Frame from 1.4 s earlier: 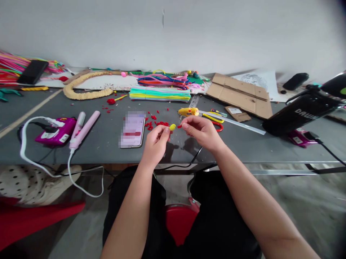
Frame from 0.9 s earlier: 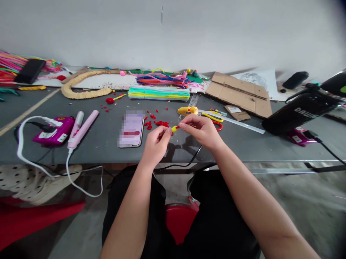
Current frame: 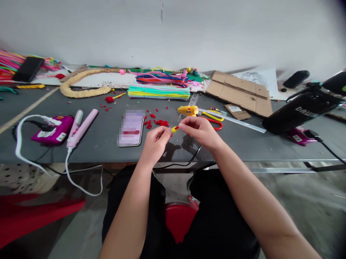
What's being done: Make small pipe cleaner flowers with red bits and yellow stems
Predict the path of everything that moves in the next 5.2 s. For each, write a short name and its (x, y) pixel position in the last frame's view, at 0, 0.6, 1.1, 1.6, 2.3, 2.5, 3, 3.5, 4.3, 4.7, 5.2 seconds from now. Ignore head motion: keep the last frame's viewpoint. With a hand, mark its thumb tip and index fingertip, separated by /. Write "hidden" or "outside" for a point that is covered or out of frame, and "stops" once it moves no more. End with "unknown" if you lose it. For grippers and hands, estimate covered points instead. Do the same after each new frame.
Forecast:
yellow pipe cleaner flower stem: (174, 130) (174, 132) (172, 131) (170, 131) (170, 132) (170, 132) (165, 127) (153, 124) (158, 126) (161, 126) (164, 128)
small red pipe cleaner bit: (177, 127) (177, 129) (175, 128) (172, 127) (172, 127) (172, 128) hidden hidden (159, 120) (162, 120) (165, 123)
left hand: (172, 129)/(170, 139) (173, 130)/(170, 140) (171, 131)/(167, 140) (169, 131)/(166, 139) (170, 131)/(166, 140) (170, 131)/(165, 140) (164, 128)/(162, 136) (154, 124)/(154, 131) (169, 130)/(167, 132) (170, 128)/(167, 135) (173, 133)/(170, 136)
right hand: (179, 127)/(180, 129) (179, 128)/(180, 130) (179, 127)/(178, 129) (180, 130)/(172, 127) (180, 129)/(172, 129) (180, 130)/(172, 129) (181, 127)/(173, 120) (168, 127)/(169, 127) (171, 132)/(169, 128) (172, 130)/(171, 130) (170, 131)/(172, 135)

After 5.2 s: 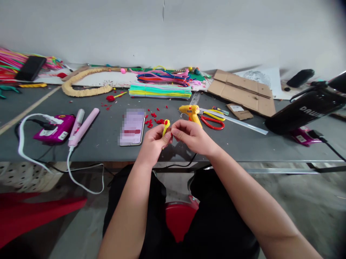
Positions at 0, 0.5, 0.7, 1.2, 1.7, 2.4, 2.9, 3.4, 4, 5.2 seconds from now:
yellow pipe cleaner flower stem: (165, 127) (166, 127) (168, 127) (170, 131) (170, 131) (170, 131) (171, 134) (172, 135) (151, 125) (156, 124)
left hand: (174, 132)/(171, 136) (168, 126)/(173, 133) (169, 127)/(172, 136) (170, 129)/(168, 141) (170, 130)/(167, 142) (170, 129)/(166, 142) (171, 131)/(164, 143) (172, 132)/(163, 143) (151, 124)/(146, 139) (156, 123)/(162, 130)
right hand: (171, 130)/(173, 135) (180, 123)/(179, 126) (180, 124)/(179, 126) (179, 125)/(178, 127) (179, 125)/(177, 128) (178, 126)/(174, 124) (176, 129)/(174, 127) (175, 130)/(175, 127) (177, 118)/(179, 128) (176, 123)/(170, 123)

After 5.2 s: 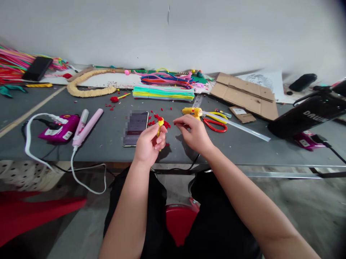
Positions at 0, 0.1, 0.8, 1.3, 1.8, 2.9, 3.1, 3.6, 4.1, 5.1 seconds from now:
yellow pipe cleaner flower stem: (160, 126) (161, 125) (166, 129) (169, 133) (170, 133) (171, 135) (171, 135) (167, 131) (162, 129) (161, 127)
small red pipe cleaner bit: (175, 124) (176, 125) (176, 130) hidden hidden hidden hidden (174, 137) (167, 137) (168, 131)
left hand: (161, 125)/(166, 132) (162, 125)/(168, 131) (175, 132)/(172, 137) (179, 136)/(175, 140) (182, 138)/(175, 141) (181, 139)/(175, 143) (181, 139)/(175, 143) (174, 137)/(170, 142) (169, 136)/(166, 141) (169, 132)/(165, 136)
right hand: (180, 125)/(173, 125) (180, 127)/(174, 125) (178, 128)/(177, 127) (179, 130)/(176, 129) (180, 130)/(176, 132) (181, 131)/(177, 132) (181, 131)/(178, 133) (187, 127)/(187, 132) (180, 131)/(180, 133) (197, 125)/(208, 129)

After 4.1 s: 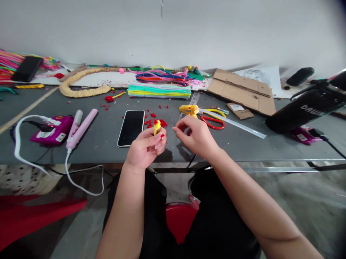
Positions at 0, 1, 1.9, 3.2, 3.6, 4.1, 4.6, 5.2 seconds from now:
yellow hot glue gun: (190, 110) (190, 110) (192, 121) (191, 122) (191, 123) (190, 123) (190, 118) (191, 118)
small red pipe cleaner bit: (162, 136) (163, 130) (167, 131) (168, 132) (167, 132) (166, 131) (167, 131) hidden
left hand: (164, 135)/(161, 141) (165, 131)/(161, 135) (168, 132)/(163, 135) (170, 133)/(164, 135) (170, 133)/(163, 136) (168, 132)/(162, 136) (169, 132)/(164, 135) (166, 126)/(161, 131)
right hand: (176, 130)/(176, 131) (193, 122)/(205, 126) (183, 130)/(187, 135) (186, 134)/(190, 138) (187, 134)/(190, 138) (187, 134)/(190, 138) (186, 124)/(189, 124) (193, 132)/(207, 133)

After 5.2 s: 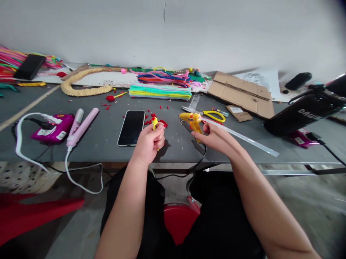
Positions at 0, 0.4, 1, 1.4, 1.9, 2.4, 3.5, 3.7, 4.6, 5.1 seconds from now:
yellow pipe cleaner flower stem: (155, 124) (157, 124) (159, 125) (163, 130) (163, 129) (159, 125) (153, 121) (157, 124) stops
left hand: (167, 127)/(161, 131) (169, 126)/(163, 132) (172, 127)/(167, 132) (173, 133)/(168, 138) (173, 130)/(169, 136) (172, 128)/(167, 132) (161, 121)/(162, 131) (168, 124)/(169, 125) (169, 124)/(170, 128) (170, 126)/(167, 130)
right hand: (193, 133)/(207, 134) (174, 144)/(174, 140) (170, 128)/(173, 130) (171, 134)/(174, 137) (173, 129)/(173, 133) (174, 123)/(174, 130) (177, 122)/(177, 128) (175, 124)/(175, 129) (178, 119)/(180, 130) (176, 121)/(177, 128)

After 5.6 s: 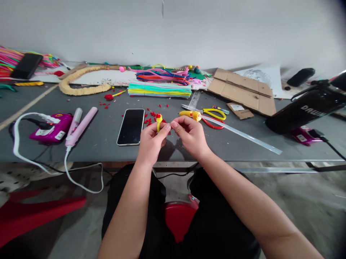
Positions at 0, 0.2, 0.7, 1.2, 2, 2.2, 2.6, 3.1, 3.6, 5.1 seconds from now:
yellow pipe cleaner flower stem: (158, 123) (160, 122) (157, 122) (161, 126) (154, 123) (156, 122) (158, 123) (157, 123) (164, 121) (167, 123)
left hand: (171, 126)/(169, 130) (170, 126)/(168, 132) (170, 125)/(171, 122) (143, 117)/(174, 131) (169, 127)/(166, 130) (170, 126)/(169, 126) (171, 127)/(168, 130) (171, 128)/(168, 131) (168, 124)/(168, 131) (166, 121)/(166, 133)
right hand: (172, 122)/(173, 127) (173, 120)/(174, 126) (177, 118)/(176, 123) (178, 119)/(177, 123) (178, 119)/(177, 125) (177, 120)/(175, 126) (173, 123)/(172, 128) (171, 123)/(172, 129) (173, 121)/(174, 127) (177, 121)/(176, 124)

